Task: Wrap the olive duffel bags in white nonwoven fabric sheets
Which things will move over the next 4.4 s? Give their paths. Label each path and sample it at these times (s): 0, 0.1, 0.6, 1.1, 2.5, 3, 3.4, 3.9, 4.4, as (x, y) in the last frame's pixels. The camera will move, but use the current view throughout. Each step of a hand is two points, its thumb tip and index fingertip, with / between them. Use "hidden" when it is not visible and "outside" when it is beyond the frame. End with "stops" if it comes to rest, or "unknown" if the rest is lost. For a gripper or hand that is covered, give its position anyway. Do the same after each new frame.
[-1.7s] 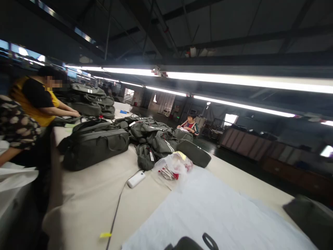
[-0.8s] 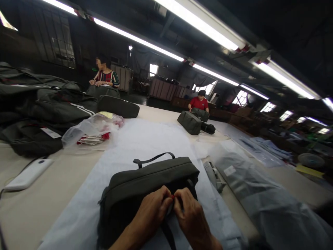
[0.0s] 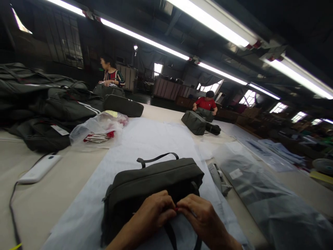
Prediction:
olive duffel bag: (151, 194) (151, 194) (151, 194) (154, 196) (181, 195) (167, 188) (162, 184) (158, 188) (167, 195)
white hang tag with red string: (176, 209) (177, 212) (179, 213) (167, 220) stops
left hand: (174, 212)/(175, 215) (174, 215)/(174, 220) (174, 220)/(174, 224) (146, 219)/(158, 206) unknown
right hand: (180, 209)/(177, 211) (182, 213)/(182, 220) (187, 213)/(188, 220) (197, 190)/(194, 190) (200, 171)/(190, 154) (173, 169)/(165, 156) (158, 169)/(153, 166) (152, 166)/(146, 163) (160, 168)/(152, 158)

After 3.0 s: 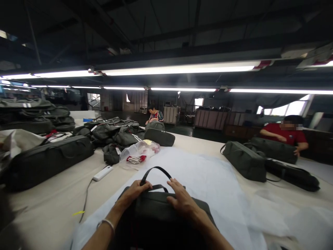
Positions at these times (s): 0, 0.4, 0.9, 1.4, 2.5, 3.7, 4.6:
olive duffel bag: (161, 222) (157, 214) (151, 215) (152, 223) (154, 227) hidden (174, 180)
left hand: (152, 184)/(151, 188) (147, 180)/(147, 183) (148, 188)/(151, 185) (147, 183)/(149, 185) (128, 178)/(128, 176) unknown
right hand: (169, 200)/(167, 183) (155, 193)/(152, 188) (151, 187)/(148, 183) (138, 179)/(142, 173) outside unknown

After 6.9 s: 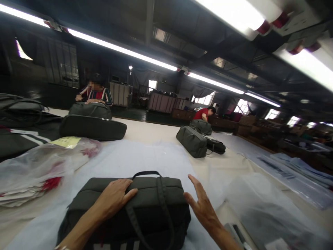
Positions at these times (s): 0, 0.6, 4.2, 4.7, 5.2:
white nonwoven fabric sheet: (140, 170) (140, 170) (140, 170) (151, 161) (143, 156)
right hand: (185, 193)/(188, 178) (173, 189)/(173, 178) (165, 154)/(167, 153) (166, 153)/(166, 153) (169, 161)/(169, 162)

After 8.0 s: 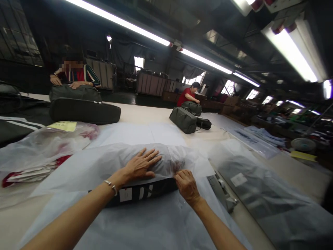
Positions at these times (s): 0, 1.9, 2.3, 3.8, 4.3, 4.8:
white nonwoven fabric sheet: (143, 167) (142, 217) (147, 199) (150, 169) (139, 177) (140, 171)
left hand: (155, 173)/(162, 156) (155, 173)/(161, 159) (151, 172)/(162, 161) (170, 164)/(173, 165) (93, 245)/(98, 221) (90, 146)/(85, 152)
right hand: (178, 177)/(175, 180) outside (203, 226)/(201, 220) (180, 149)/(180, 151) (176, 148)/(178, 145) (177, 146)/(178, 145)

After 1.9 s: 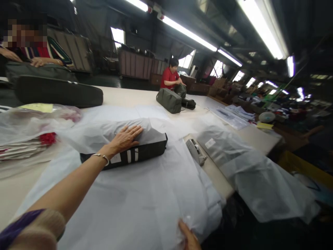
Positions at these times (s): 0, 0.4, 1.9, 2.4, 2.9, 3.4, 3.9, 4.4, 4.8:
white nonwoven fabric sheet: (130, 174) (130, 159) (131, 131) (120, 140) (119, 135) (121, 136) (129, 136) (131, 135) (122, 136)
left hand: (137, 140)/(142, 129) (134, 140)/(142, 130) (147, 129)/(151, 130) (86, 185)/(89, 174) (68, 118)/(64, 123) (82, 118)/(81, 118) (120, 121)/(119, 123) (124, 119)/(121, 120) (145, 126)/(146, 120)
right hand: (179, 222)/(178, 220) (171, 165)/(171, 164) (156, 117)/(156, 120) (155, 120)/(157, 118) (155, 117)/(157, 117) (151, 125)/(150, 121) (147, 117)/(147, 112) (147, 115)/(149, 118) (146, 117)/(149, 120)

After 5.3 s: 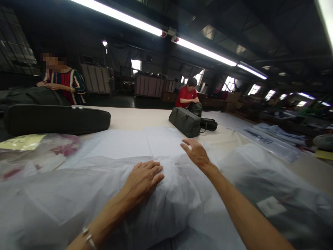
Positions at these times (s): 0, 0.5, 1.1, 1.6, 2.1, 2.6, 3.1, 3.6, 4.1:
white nonwoven fabric sheet: (127, 201) (131, 199) (134, 199) (138, 201) (142, 204) (147, 207) (140, 203) (139, 187) (133, 192)
piece of clear tape: hidden hidden hidden (264, 232) (276, 240) outside (187, 163) (162, 162) (158, 164)
right hand: (182, 147)/(183, 144) (209, 172)/(209, 172) outside (266, 231)/(263, 237) (282, 239)/(285, 247) outside (192, 165)/(190, 163) (165, 164)/(161, 160) (161, 165)/(157, 165)

